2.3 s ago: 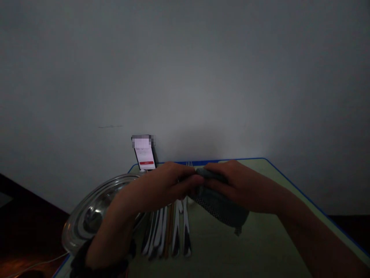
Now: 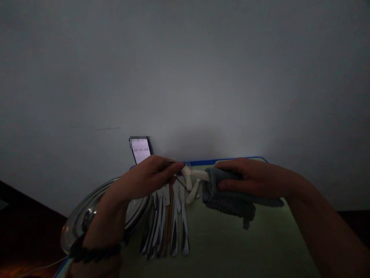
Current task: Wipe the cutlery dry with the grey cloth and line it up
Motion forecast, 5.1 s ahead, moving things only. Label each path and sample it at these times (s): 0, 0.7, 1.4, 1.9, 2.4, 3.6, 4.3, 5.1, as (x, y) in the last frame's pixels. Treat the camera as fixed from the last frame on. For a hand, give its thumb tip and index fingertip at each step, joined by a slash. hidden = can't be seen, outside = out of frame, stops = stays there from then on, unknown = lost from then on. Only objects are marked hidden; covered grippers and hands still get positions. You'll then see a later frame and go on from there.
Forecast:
grey cloth: (231, 196) (235, 190) (232, 190) (217, 202) (226, 191) (230, 204) (229, 202) (224, 201)
small white-handled fork: (193, 173) (202, 170) (196, 168) (189, 172) (191, 169) (257, 169) (270, 162) hidden
left hand: (184, 167)/(174, 187) (199, 177)/(200, 163) (186, 173)/(184, 166) (202, 180)/(193, 191) (184, 170)/(175, 182) (227, 189)/(225, 182) (226, 213)/(233, 198) (203, 176)/(205, 171)
right hand: (215, 188)/(208, 186) (221, 176)/(214, 178) (219, 180)/(215, 178) (199, 192)/(202, 195) (211, 178)/(208, 181) (260, 171)/(255, 172) (268, 162)/(269, 163) (259, 169)/(262, 161)

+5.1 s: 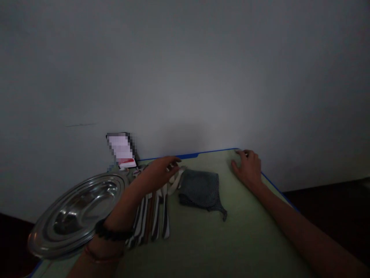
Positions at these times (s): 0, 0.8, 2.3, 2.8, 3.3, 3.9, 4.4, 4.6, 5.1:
grey cloth: (199, 190) (203, 184) hidden (189, 179) (187, 181) (181, 181) stops
small white-handled fork: (176, 181) (176, 176) (169, 187) (172, 179) (180, 180) (175, 191) (177, 187) (178, 187) (175, 190)
left hand: (180, 169)/(183, 165) (177, 184)/(173, 183) (172, 183)/(175, 176) (175, 186)/(178, 183) (181, 189)/(182, 192) stops
right hand: (233, 160)/(236, 153) (190, 185)/(195, 178) unknown

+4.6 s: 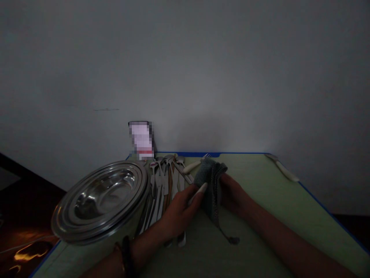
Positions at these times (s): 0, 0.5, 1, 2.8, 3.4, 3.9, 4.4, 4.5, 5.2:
grey cloth: (210, 186) (208, 185) (209, 189) hidden (207, 183) (212, 185) (214, 182) (217, 176) (215, 168)
small white-handled fork: (202, 190) (198, 192) (199, 192) (201, 185) (195, 195) (200, 191) (202, 187) (202, 180) (181, 164)
left hand: (204, 193)/(209, 195) (203, 194)/(207, 196) (203, 194)/(206, 198) (200, 190)/(200, 183) (201, 193)/(200, 189) (201, 194)/(201, 188) (203, 191)/(203, 185) (202, 184)/(203, 178) (185, 170)/(169, 189)
right hand: (216, 175)/(210, 173) (211, 182)/(209, 174) (212, 184)/(210, 175) unknown

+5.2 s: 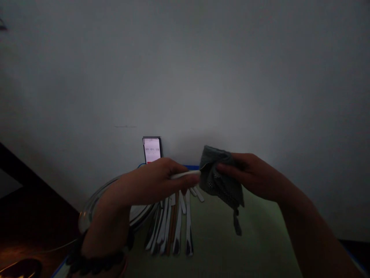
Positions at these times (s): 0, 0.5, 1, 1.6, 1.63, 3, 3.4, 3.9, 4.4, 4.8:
grey cloth: (220, 178) (209, 184) (216, 184) (221, 189) (222, 189) (225, 178) (216, 177) (222, 184) (219, 184) (216, 175)
small white-handled fork: (194, 174) (186, 177) (196, 174) (197, 173) (198, 174) (204, 169) (199, 169) (200, 171) (200, 172) (199, 167)
left hand: (199, 178)/(184, 194) (197, 183)/(189, 195) (200, 179)/(192, 191) (203, 180)/(194, 190) (204, 179)/(195, 190) (206, 178)/(197, 185) (203, 174)/(195, 184) (204, 175)/(195, 184) (204, 176)/(194, 186) (203, 169)/(186, 181)
right hand: (218, 167)/(215, 173) (209, 181)/(198, 177) (212, 172)/(211, 169) (215, 175)/(205, 170) (214, 174)/(206, 172) (215, 166)/(215, 166) (211, 163)/(210, 165) (211, 165)/(211, 171) (213, 173)/(210, 173) (212, 158)/(211, 163)

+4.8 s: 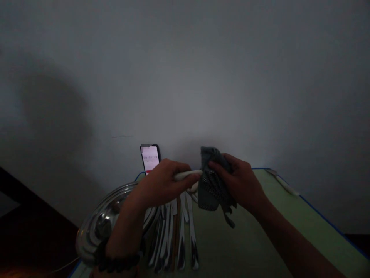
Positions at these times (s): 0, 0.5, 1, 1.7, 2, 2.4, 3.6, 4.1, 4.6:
grey cloth: (214, 180) (218, 185) (221, 181) (220, 186) (215, 184) (222, 192) (217, 182) (222, 190) (221, 189)
left hand: (200, 175)/(185, 189) (201, 180)/(193, 190) (199, 176)/(190, 188) (202, 180)/(192, 192) (197, 178)/(188, 189) (201, 182)/(190, 193) (199, 175)/(189, 187) (202, 178)/(191, 190) (202, 178)/(192, 190)
right hand: (209, 163)/(208, 168) (210, 174)/(204, 174) (211, 166)/(212, 173) (209, 173)/(212, 179) (208, 170)/(207, 173) (208, 177)/(209, 181) (211, 165)/(210, 172) (211, 174)/(212, 179) (212, 176)/(210, 177)

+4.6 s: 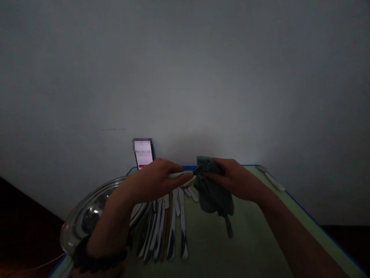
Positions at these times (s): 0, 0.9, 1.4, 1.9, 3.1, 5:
grey cloth: (214, 187) (207, 168) (199, 175) (211, 170) (211, 156) hidden
small white-handled fork: (188, 175) (185, 166) (181, 171) (188, 167) (184, 158) (189, 169)
left hand: (195, 177)/(185, 188) (184, 171)/(175, 183) (187, 172)/(176, 183) (190, 171)/(177, 185) (182, 162)/(172, 178) (195, 175)/(188, 188)
right hand: (205, 174)/(204, 175) (215, 152)/(205, 153) (201, 163)/(196, 155) (210, 158)/(205, 158) (221, 146)/(207, 145) unknown

